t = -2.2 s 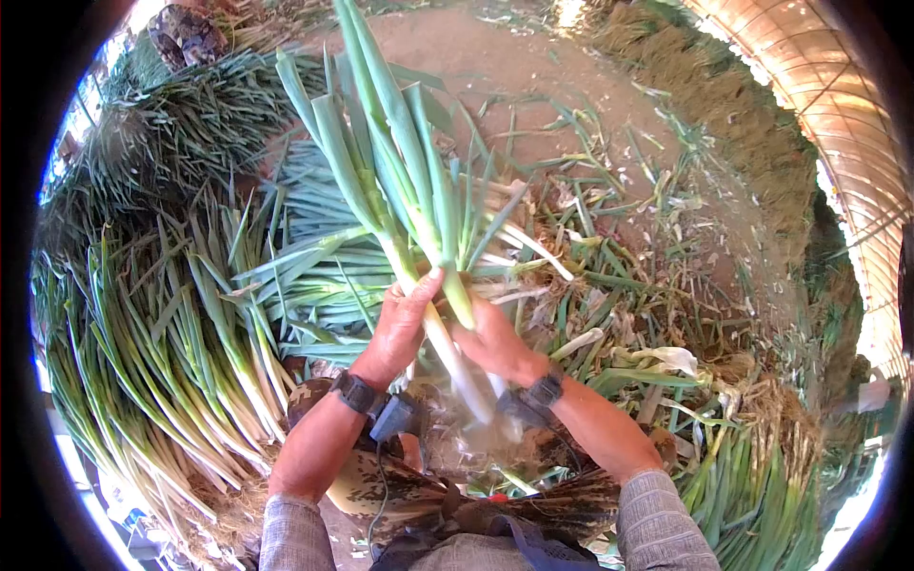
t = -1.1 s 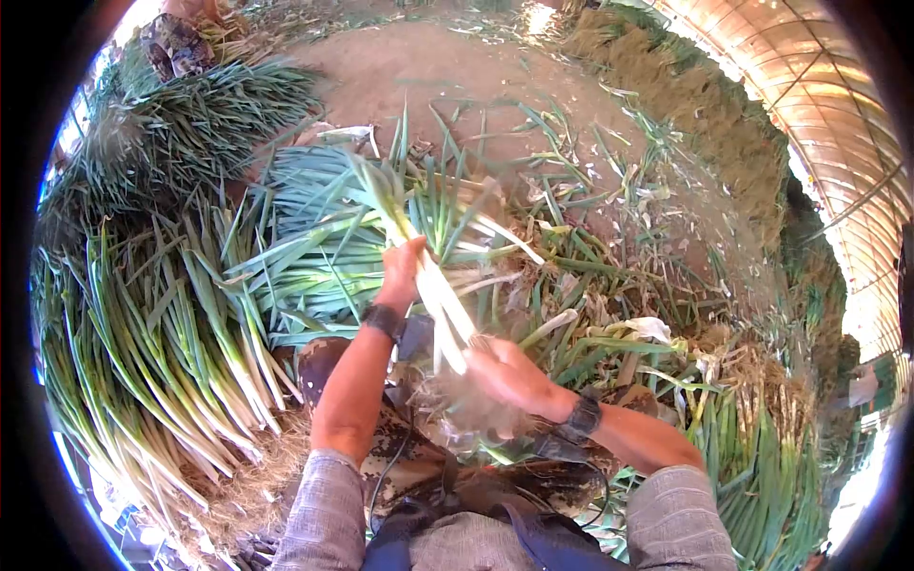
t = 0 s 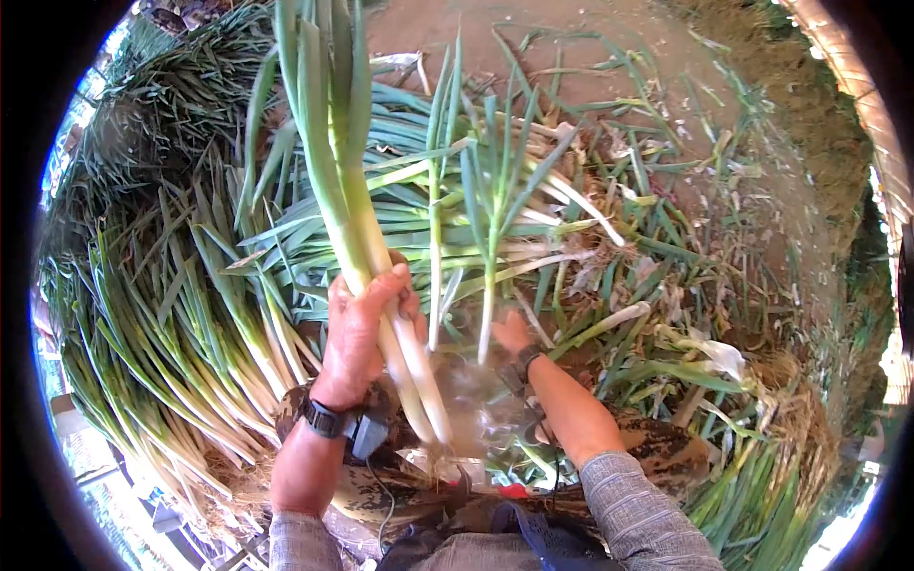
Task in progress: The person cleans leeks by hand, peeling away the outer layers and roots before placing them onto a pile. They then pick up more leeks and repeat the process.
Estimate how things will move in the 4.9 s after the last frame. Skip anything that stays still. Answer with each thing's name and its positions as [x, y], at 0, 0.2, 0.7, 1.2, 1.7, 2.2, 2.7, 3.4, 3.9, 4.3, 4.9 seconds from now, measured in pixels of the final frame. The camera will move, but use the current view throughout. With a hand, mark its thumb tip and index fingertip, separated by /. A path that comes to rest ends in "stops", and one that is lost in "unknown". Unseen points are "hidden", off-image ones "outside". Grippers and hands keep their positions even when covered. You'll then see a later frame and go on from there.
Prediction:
pair of thick leeks: [363, 254] [414, 159] [455, 313] [461, 500] [464, 545] [478, 540] [512, 541] [561, 558] [535, 520] [417, 356] [497, 560]
leek with short fanned leaves: [491, 257] [491, 257] [530, 243] [516, 351] [525, 354] [537, 361] [543, 365] [532, 371] [523, 378] [431, 266] [494, 413]
left hand: [401, 265]/[404, 258] [414, 258]/[412, 256] [480, 329]/[486, 329] [473, 389]/[489, 389] [495, 429]/[505, 416] [508, 432]/[518, 420] [516, 432]/[520, 420] [518, 432]/[516, 410] [537, 435]/[533, 429] [453, 267]/[450, 275] [510, 474]/[499, 437]
right hand: [488, 320]/[504, 312] [476, 317]/[486, 308] [511, 292]/[486, 300] [508, 362]/[507, 347] [526, 315]/[523, 316] [549, 321]/[532, 317] [559, 329]/[538, 328] [538, 328]/[527, 332] [527, 354]/[527, 322] [485, 548]/[499, 538] [526, 360]/[504, 347]

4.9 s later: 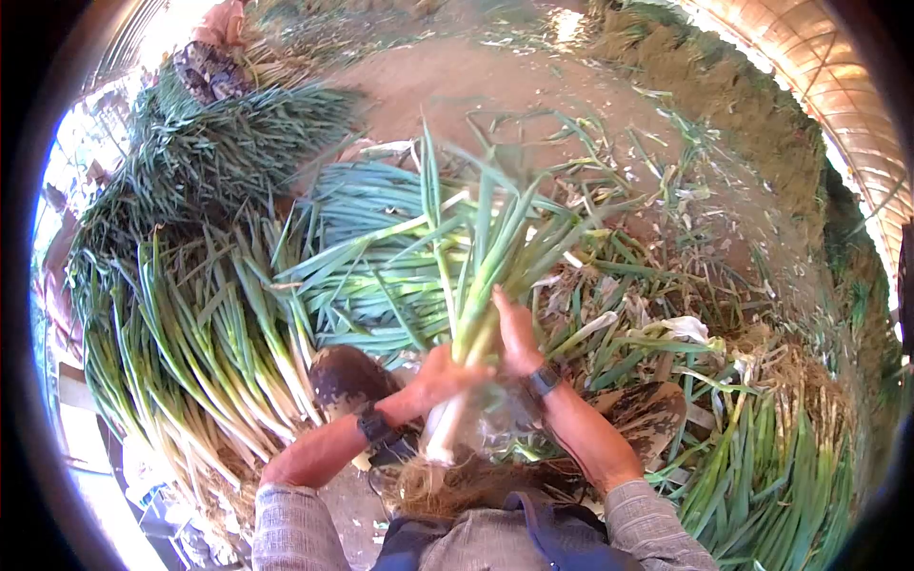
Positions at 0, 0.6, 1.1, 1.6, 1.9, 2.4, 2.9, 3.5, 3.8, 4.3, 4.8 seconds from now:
pair of thick leeks: [471, 335] [385, 333] [243, 333] [261, 338] [258, 323] stops
leek with short fanned leaves: [477, 335] [421, 330] [251, 334] [266, 343] hidden hidden hidden hidden hidden hidden hidden
slender two-leaf leek: [443, 264] [443, 264] [443, 264] [443, 264] [443, 264] [407, 225] [364, 197] [339, 239] [355, 276] [358, 264] [392, 255]
long leeks with curved white stems: hidden hidden [494, 219] [494, 219] [494, 219] [494, 219] [494, 219] [494, 219] [494, 219] [494, 219] [505, 235]
leek with a dry leaf tip: [393, 231] [393, 231] [393, 231] [393, 231] [393, 231] [393, 231] [393, 231] [393, 231] [393, 231] [428, 270] [431, 281]
left hand: [492, 369]/[482, 353] [410, 421]/[399, 380] [268, 343]/[258, 351] [277, 362]/[256, 362] [303, 339]/[301, 343] [413, 215]/[416, 230] [348, 178]/[356, 187] [371, 197]/[386, 210] [389, 261]/[403, 270] [406, 271]/[420, 280] [435, 268]/[444, 279]
right hand: [494, 294]/[481, 297] [417, 306]/[431, 276] [451, 332]/[453, 318] [488, 328]/[490, 319] [441, 305]/[453, 294] [403, 279]/[409, 274] [444, 334]/[452, 347] [627, 228]/[628, 220] [458, 223]/[449, 216] [465, 249]/[471, 243] [532, 247]/[536, 238]

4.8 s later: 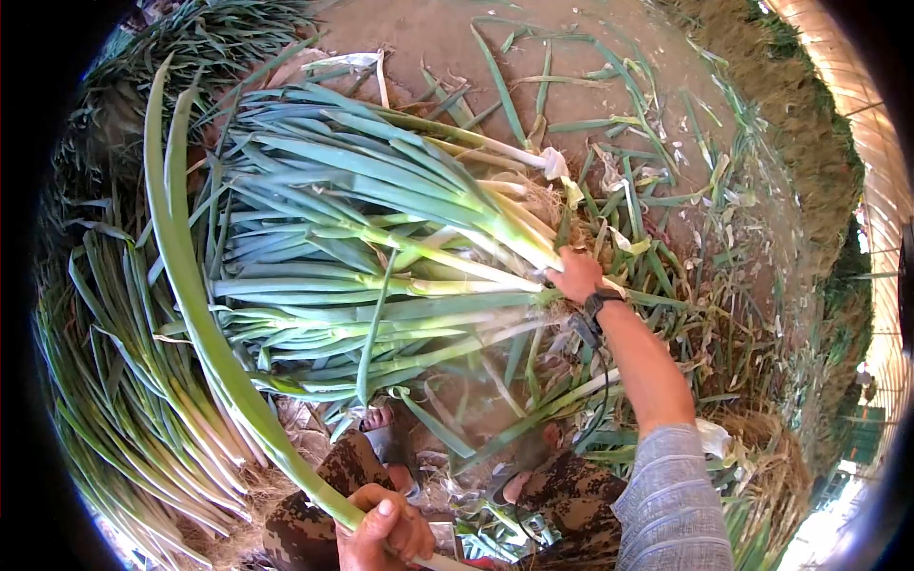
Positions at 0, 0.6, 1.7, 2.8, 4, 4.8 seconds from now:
slender two-leaf leek: [293, 464] [428, 456] [319, 326] [368, 345] [111, 445] [150, 409]
long leeks with curved white stems: [507, 228] [587, 321] [362, 300] [393, 328] [118, 424] [161, 402]
left hand: [386, 497]/[404, 509] [483, 480]/[492, 466] [365, 341]/[363, 325] [425, 380]/[429, 365] [159, 477]/[145, 470] [153, 440]/[140, 421]
right hand: [550, 273]/[557, 255] [649, 431]/[650, 411] outside/[736, 551] [729, 531]/[751, 512] outside/[370, 558] [535, 418]/[547, 387]

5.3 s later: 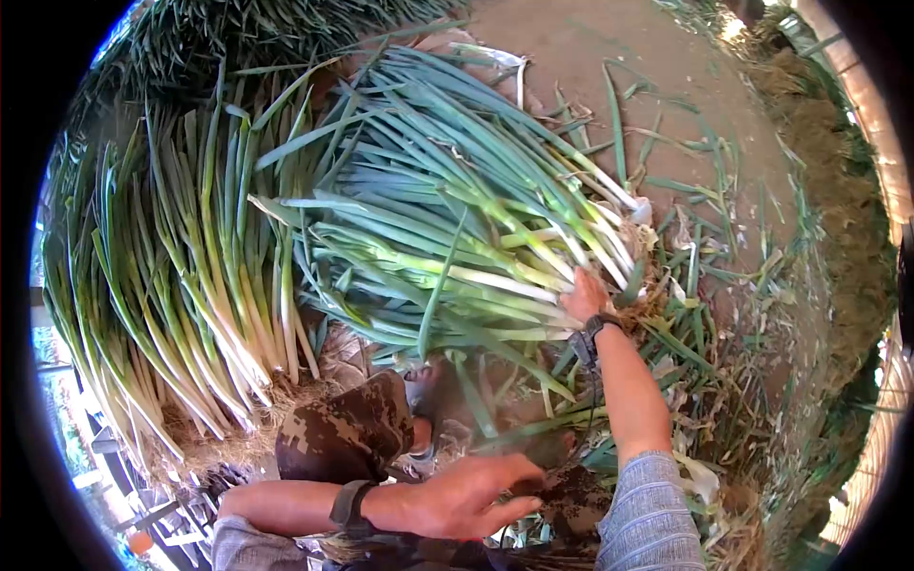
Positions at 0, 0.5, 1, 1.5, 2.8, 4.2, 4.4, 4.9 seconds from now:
small bunch of leeks with a bent leaf: [514, 228] [481, 297] [455, 441] outside [452, 449] [529, 459] [576, 500] [498, 399]
left hand: [541, 507]/[548, 478] [546, 462]/[544, 446] [506, 355]/[511, 319] [611, 545]/[640, 482] [511, 405]/[533, 341] [580, 461]/[563, 448] [600, 493]/[594, 472] [552, 404]/[563, 377]
right hand: [565, 289]/[577, 267] [567, 386]/[574, 352] [561, 503]/[580, 483] outside/[650, 527] [695, 529]/[738, 479] [705, 497]/[745, 455] [658, 495]/[685, 452] outside/[596, 508]

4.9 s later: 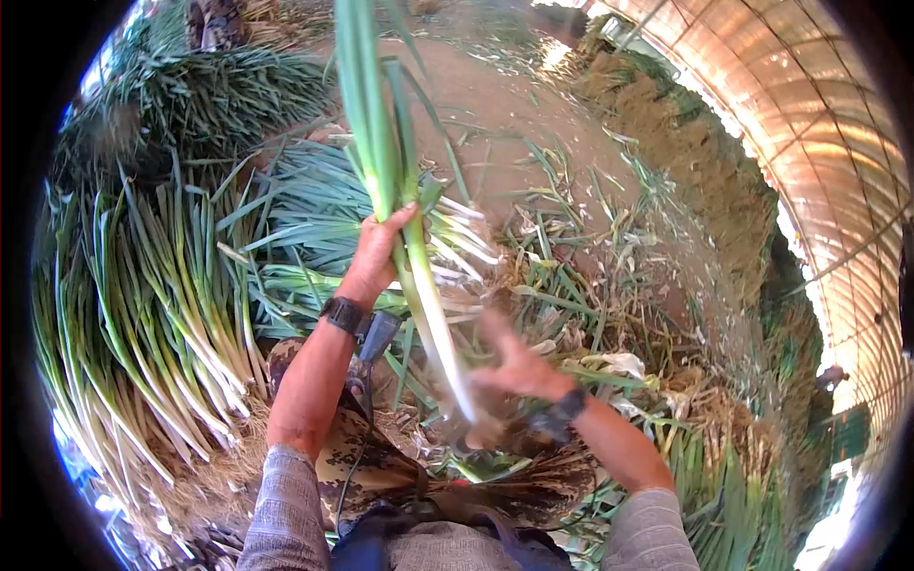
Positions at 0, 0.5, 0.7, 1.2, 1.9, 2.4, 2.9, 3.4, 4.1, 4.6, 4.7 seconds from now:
small bunch of leeks with a bent leaf: [397, 221] [388, 244] [376, 239] [331, 242] [143, 284] [172, 346] [184, 337] stops
large bunch of leeks with bushy roots: hidden hidden hidden hidden [351, 283] [351, 283] [365, 269] [382, 267] [403, 280] stops
left hand: [412, 201]/[417, 205] [426, 248]/[426, 255] [397, 229]/[400, 239] [359, 234]/[358, 246] [163, 292]/[141, 295] [191, 358]/[171, 365] [247, 315]/[248, 317] [307, 350]/[306, 343] [314, 350]/[314, 341] stops
right hand: [471, 364]/[485, 306] [427, 334]/[439, 299] [444, 345]/[448, 335] [577, 390]/[573, 372] [477, 406]/[478, 390] [475, 369]/[477, 358] [414, 301]/[409, 292] [494, 320]/[494, 312] [485, 321]/[481, 314] [455, 323]/[449, 310] [452, 324]/[448, 311]

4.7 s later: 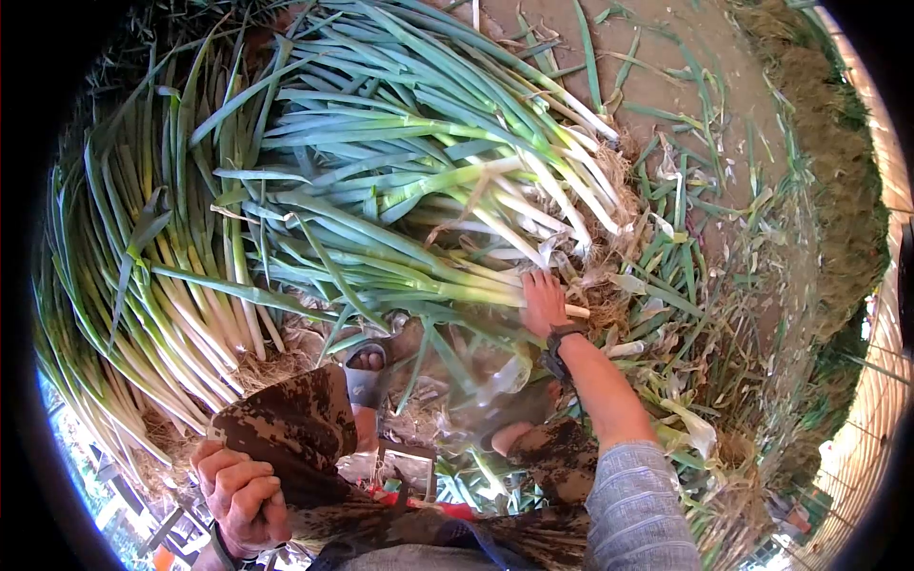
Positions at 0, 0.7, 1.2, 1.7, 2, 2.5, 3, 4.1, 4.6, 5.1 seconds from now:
large bunch of leeks with bushy roots: [460, 283] [440, 302] [460, 431] outside hidden hidden hidden [348, 377] [516, 335] [482, 282]
left hand: [276, 488]/[270, 483] [273, 486]/[269, 481] [292, 497]/[286, 497] outside outside/[787, 561] unknown
right hand: [527, 298]/[527, 278] [514, 328]/[510, 304] [644, 328]/[632, 298] unknown

